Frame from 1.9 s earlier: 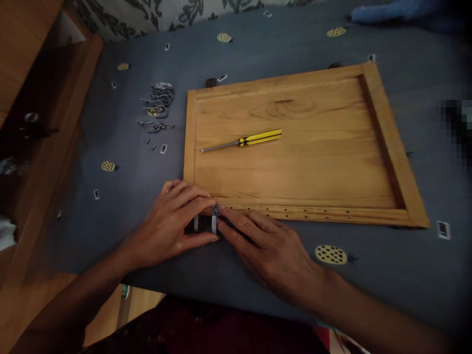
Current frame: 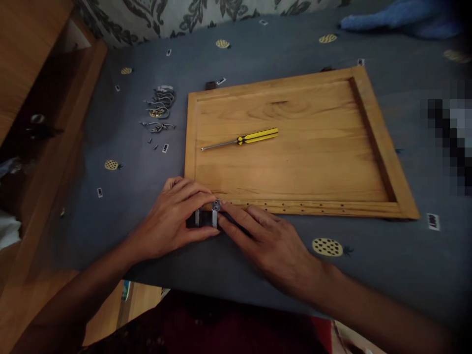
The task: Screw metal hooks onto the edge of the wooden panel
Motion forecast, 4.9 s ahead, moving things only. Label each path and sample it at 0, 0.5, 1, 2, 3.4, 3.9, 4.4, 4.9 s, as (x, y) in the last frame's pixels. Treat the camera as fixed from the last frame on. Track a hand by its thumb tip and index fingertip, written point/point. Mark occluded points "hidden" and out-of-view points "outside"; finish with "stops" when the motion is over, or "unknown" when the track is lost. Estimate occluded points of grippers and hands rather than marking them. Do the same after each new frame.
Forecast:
left hand: (219, 226)/(217, 203) (219, 227)/(218, 203) (202, 206)/(204, 189) (219, 230)/(215, 202) (218, 229)/(217, 202) (184, 186)/(188, 179) (162, 163)/(167, 160) unknown

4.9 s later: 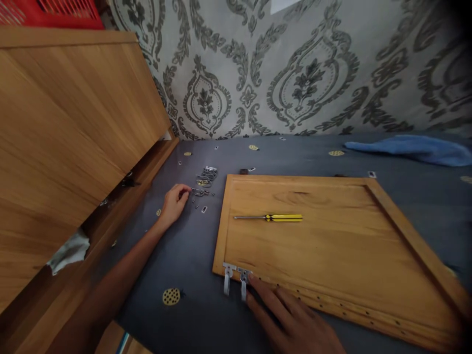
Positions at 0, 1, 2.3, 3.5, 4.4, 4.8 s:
small screw: (193, 203) (193, 200) (244, 267) (244, 273) stops
right hand: (277, 315)/(244, 295) (266, 314)/(244, 293) (268, 311)/(245, 293) (266, 312)/(244, 293) (265, 312)/(244, 293) (268, 316)/(247, 296)

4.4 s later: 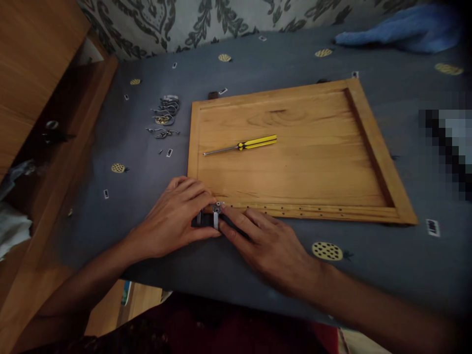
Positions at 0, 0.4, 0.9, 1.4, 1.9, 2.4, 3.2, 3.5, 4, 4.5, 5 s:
yellow and black screwdriver: (242, 146) (242, 146) (243, 147) (287, 154) (242, 191) (232, 193) (226, 192) (223, 189) (219, 192) (220, 191) (228, 182)
right hand: (237, 230)/(218, 221) (239, 233)/(220, 223) (266, 157)/(253, 147) unknown

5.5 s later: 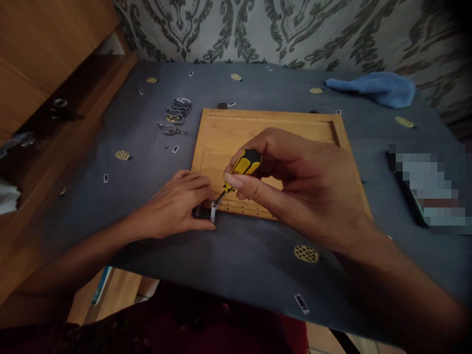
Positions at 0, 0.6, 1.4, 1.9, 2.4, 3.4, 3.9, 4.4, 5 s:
yellow and black screwdriver: (236, 175) (231, 178) (237, 181) (234, 184) (234, 184) (244, 188) (242, 169) (210, 168) (210, 174)
left hand: (217, 226)/(215, 203) (218, 226)/(214, 204) (217, 227)/(210, 208) (217, 226)/(210, 206) (218, 223)/(211, 207) (246, 182)/(241, 183) (237, 171)/(244, 169) (223, 175)/(221, 150) (219, 185)/(225, 155)
right hand: (223, 179)/(231, 175) (222, 187)/(230, 183) (248, 190)/(243, 188) (230, 221)/(219, 210) (224, 224)/(212, 207) stops

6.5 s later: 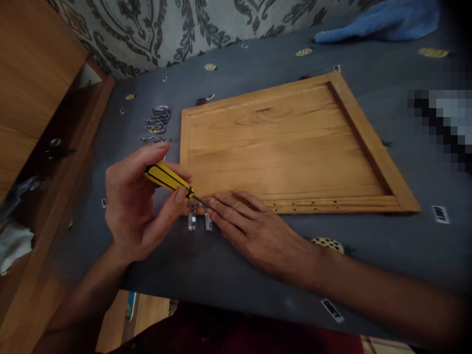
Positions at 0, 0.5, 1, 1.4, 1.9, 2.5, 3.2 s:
left hand: (192, 195)/(175, 159) (191, 194)/(172, 154) (195, 198)/(173, 156) (189, 197)/(171, 159) (192, 198)/(176, 160) (188, 194)/(156, 158) (190, 196)/(162, 148)

